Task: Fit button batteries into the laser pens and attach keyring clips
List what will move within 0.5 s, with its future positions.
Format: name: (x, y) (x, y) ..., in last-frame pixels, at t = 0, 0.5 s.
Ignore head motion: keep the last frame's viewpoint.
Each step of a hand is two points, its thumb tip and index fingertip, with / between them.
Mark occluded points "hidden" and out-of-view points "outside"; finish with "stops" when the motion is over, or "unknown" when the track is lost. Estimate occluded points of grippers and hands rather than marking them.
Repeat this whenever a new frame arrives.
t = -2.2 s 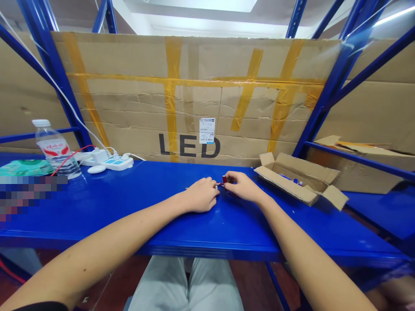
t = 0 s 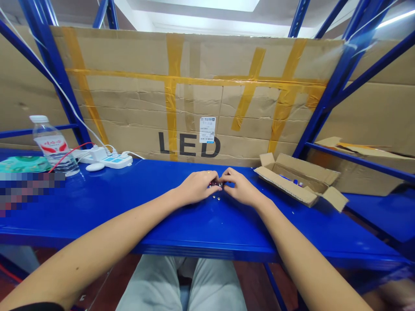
right hand: (224, 186)/(216, 185) (224, 177)/(217, 183)

